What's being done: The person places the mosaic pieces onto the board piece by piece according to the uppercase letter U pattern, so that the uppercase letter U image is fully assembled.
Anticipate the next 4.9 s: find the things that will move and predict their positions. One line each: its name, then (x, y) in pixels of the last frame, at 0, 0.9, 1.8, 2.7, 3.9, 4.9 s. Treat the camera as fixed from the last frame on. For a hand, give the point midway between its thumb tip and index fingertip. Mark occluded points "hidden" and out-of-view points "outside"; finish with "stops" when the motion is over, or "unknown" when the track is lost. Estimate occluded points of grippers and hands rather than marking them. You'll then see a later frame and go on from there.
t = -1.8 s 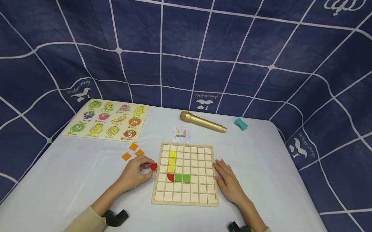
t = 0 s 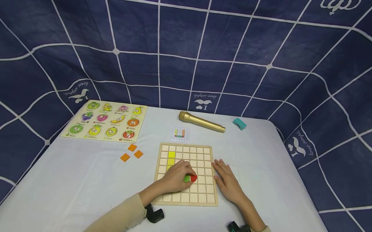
orange square mosaic piece: (125, 157) (125, 157) (125, 157) (125, 157) (180, 163) (193, 170)
left hand: (192, 182) (134, 155) (120, 158) (119, 160) (177, 166) (192, 173)

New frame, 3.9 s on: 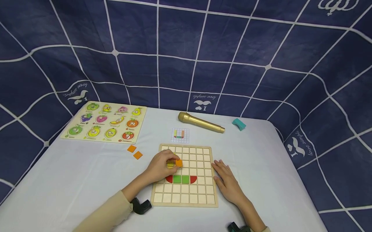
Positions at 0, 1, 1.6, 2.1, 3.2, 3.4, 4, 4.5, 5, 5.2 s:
orange square mosaic piece: (179, 164) (193, 171) stops
orange square mosaic piece: (138, 155) (138, 155) (138, 155) (138, 155) (138, 155) (138, 155) (137, 155) (148, 155) (180, 158) (188, 160)
left hand: (177, 167) (191, 174) (187, 168) (142, 153) (133, 158) (133, 158) (132, 158) (143, 158) (177, 161) (186, 162)

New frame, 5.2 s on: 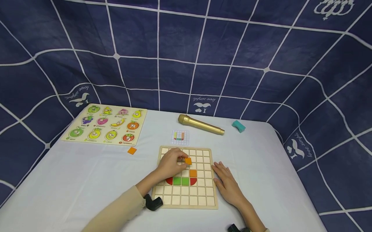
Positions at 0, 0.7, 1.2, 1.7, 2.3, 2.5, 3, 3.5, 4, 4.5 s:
orange square mosaic piece: (132, 151) (132, 151) (132, 151) (132, 151) (132, 151) (132, 151) (132, 150) (131, 150) (133, 150) (165, 148)
left hand: (186, 164) (191, 168) (185, 162) (143, 149) (125, 151) (125, 152) (126, 154) (125, 153) (128, 152) (160, 150)

